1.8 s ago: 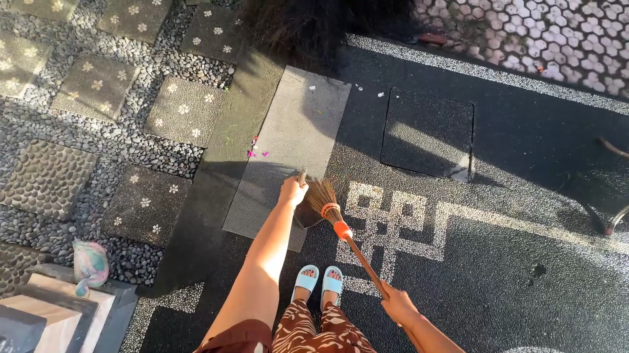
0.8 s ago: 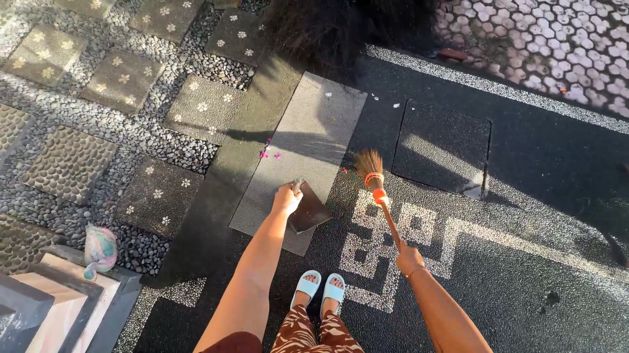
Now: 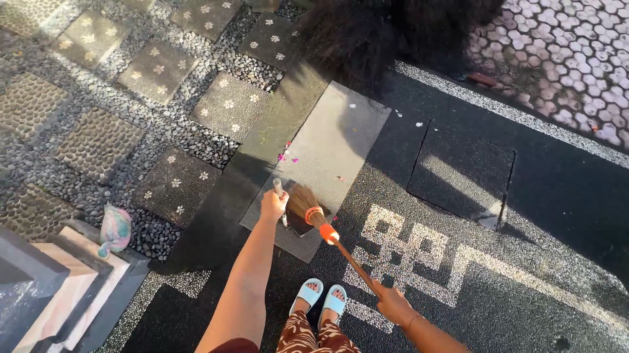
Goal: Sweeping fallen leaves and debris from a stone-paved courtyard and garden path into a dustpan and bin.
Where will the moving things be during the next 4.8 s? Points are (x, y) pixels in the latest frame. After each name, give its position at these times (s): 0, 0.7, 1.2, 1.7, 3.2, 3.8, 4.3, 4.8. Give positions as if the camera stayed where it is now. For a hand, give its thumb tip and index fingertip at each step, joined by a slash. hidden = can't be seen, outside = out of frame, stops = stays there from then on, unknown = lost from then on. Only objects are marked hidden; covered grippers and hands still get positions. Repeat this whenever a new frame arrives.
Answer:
stick broom with orange collar: (329, 234) (309, 130) (310, 170) (309, 175) (325, 159) (309, 176) (369, 113) (394, 96)
dark long-handled dustpan: (295, 216) (270, 171) (269, 176) (271, 172) (286, 185) (276, 182) (299, 155) (349, 110)
left hand: (284, 195)/(284, 201) (255, 160)/(255, 165) (260, 153)/(260, 155) (262, 154)/(263, 154) (273, 168)/(273, 170) (261, 163)/(263, 168) (296, 133)/(294, 135) (345, 94)/(342, 99)
right hand: (380, 303)/(372, 278) (351, 169)/(349, 160) (378, 193)/(370, 186) (368, 209)/(346, 196) (366, 212)/(366, 198) (372, 226)/(367, 212) (401, 171)/(403, 160) (424, 136)/(424, 129)

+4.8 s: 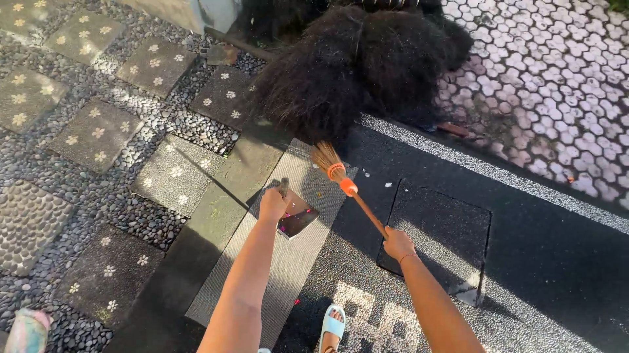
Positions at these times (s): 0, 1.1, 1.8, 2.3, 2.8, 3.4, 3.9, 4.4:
stick broom with orange collar: (349, 188) (341, 209) (342, 238) (412, 199) (439, 199) (393, 211) (391, 226) (413, 186)
dark long-handled dustpan: (294, 214) (301, 211) (300, 224) (332, 210) (363, 198) (359, 194) (358, 197) (353, 202)
left hand: (288, 197)/(286, 199) (287, 195)/(287, 192) (303, 195)/(299, 199) (329, 180)/(328, 176) (355, 174)/(352, 174) (355, 176)/(355, 177) (359, 177)/(358, 176) (354, 177)/(351, 174)
right hand: (384, 241)/(385, 228) (399, 254)/(388, 240) (394, 299)/(391, 279) (453, 286)/(453, 264) (462, 273)/(464, 263) (439, 304)/(441, 287) (433, 308)/(433, 294) (439, 257)/(439, 242)

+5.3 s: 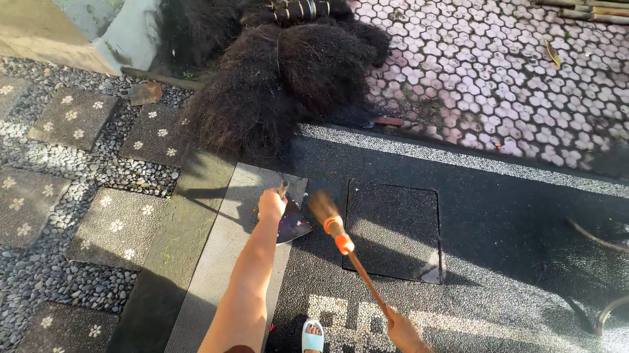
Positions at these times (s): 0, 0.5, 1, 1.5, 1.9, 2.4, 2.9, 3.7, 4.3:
stick broom with orange collar: (345, 245) (348, 208) (335, 241) (307, 266) (336, 245) (321, 274) (392, 237) (492, 152) (573, 112)
dark long-handled dustpan: (291, 221) (284, 225) (279, 226) (273, 228) (264, 245) (264, 258) (343, 210) (473, 134) (519, 94)
left hand: (284, 199)/(283, 200) (280, 194)/(274, 195) (270, 201)/(267, 204) (267, 209)/(265, 210) (257, 219)/(256, 223) (257, 221)/(254, 223) (334, 175)/(330, 180) (473, 91)/(465, 98) (541, 62)/(524, 66)
right hand: (386, 318)/(386, 304) (389, 281)/(390, 264) (410, 328)/(403, 301) outside/(372, 324) (373, 330)/(375, 307) outside (409, 350)/(419, 328) (494, 232)/(490, 227) (567, 169)/(562, 169)

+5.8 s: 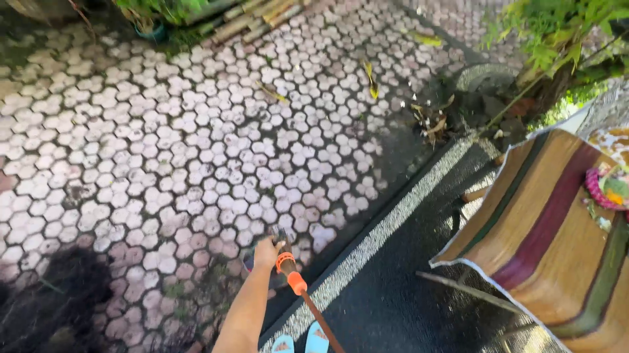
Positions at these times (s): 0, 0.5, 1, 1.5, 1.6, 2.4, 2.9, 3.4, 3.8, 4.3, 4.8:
stick broom with orange collar: hidden hidden (337, 238) (337, 177) (328, 163) (300, 74) (291, 49) (277, 66) (272, 71) (313, 34) (283, 67)
dark long-handled dustpan: (274, 258) (279, 269) (276, 239) (263, 166) (259, 153) (255, 74) (251, 58) (250, 55) (243, 53) (254, 33) (250, 37)
narrow yellow-green leaf: (274, 94) (274, 94) (274, 94) (274, 94) (274, 94) (274, 94) (274, 94) (263, 105) (254, 114) (258, 96) (256, 100)
left hand: (283, 243)/(275, 241) (278, 244)/(270, 245) (250, 210)/(242, 223) (241, 127)/(235, 135) (236, 116)/(233, 121) (242, 38)/(237, 45) (245, 29)/(243, 35) (248, 27)/(244, 33) (241, 26)/(239, 31) (247, 14)/(243, 19) (249, 14)/(245, 20)

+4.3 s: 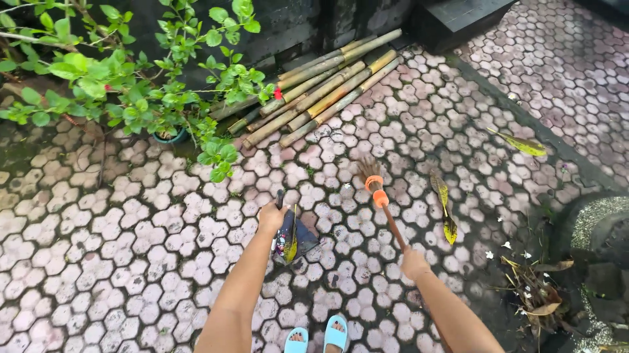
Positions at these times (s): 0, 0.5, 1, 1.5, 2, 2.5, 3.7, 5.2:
stick broom with orange collar: (381, 200) (334, 267) (371, 249) (419, 310) (400, 352) outside outside outside
dark long-handled dustpan: (295, 237) (289, 234) (295, 240) (310, 266) (355, 303) (365, 309) (409, 324) (420, 323)
narrow yellow-green leaf: (292, 243) (289, 245) (292, 241) (304, 258) (337, 282) (340, 281) (374, 291) (366, 289)
left hand: (288, 206)/(281, 206) (290, 198)/(283, 198) (284, 213)/(280, 218) (307, 238)/(303, 241) (360, 272)/(356, 268) (378, 277)/(376, 272) (437, 293)/(427, 289) (448, 292)/(438, 289)
right hand: (405, 265)/(407, 250) outside/(403, 330) (438, 348)/(437, 345) outside outside outside outside outside

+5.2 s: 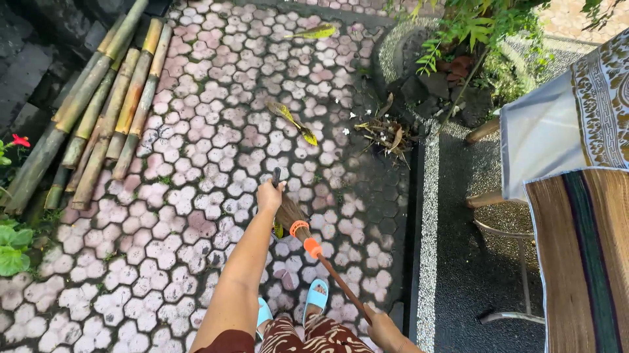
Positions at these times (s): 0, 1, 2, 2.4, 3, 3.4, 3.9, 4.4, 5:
stick broom with orange collar: (313, 247) (277, 149) (288, 107) (274, 134) (322, 123) (281, 125) (304, 110) (295, 79) (262, 64)
dark long-handled dustpan: (281, 220) (250, 119) (257, 93) (251, 93) (249, 89) (258, 97) (259, 92) (248, 55) (241, 50)
narrow yellow-green leaf: (278, 227) (245, 124) (252, 95) (249, 96) (244, 97) hidden hidden hidden hidden
yellow leaf with dark spots: (309, 136) (309, 136) (309, 136) (309, 136) (309, 136) (293, 134) (273, 132) (260, 102) hidden
brown and yellow leaf: (283, 112) (283, 112) (274, 121) (270, 125) (273, 125) (269, 125) (263, 126) (261, 113) (256, 110)
left hand: (282, 183)/(278, 186) (248, 87)/(248, 91) (246, 65)/(243, 70) (247, 69)/(244, 74) (255, 73)/(252, 74) (262, 74)/(257, 79) (247, 61)/(241, 68) (245, 31)/(235, 39) (242, 30)/(238, 33)
right hand: (370, 325)/(365, 305) (315, 209)/(313, 198) (325, 153)/(321, 141) (328, 184)/(316, 174) (332, 180)/(332, 170) (309, 184)/(305, 170) (325, 179)/(328, 168) (324, 144)/(328, 137) (295, 125)/(294, 113)

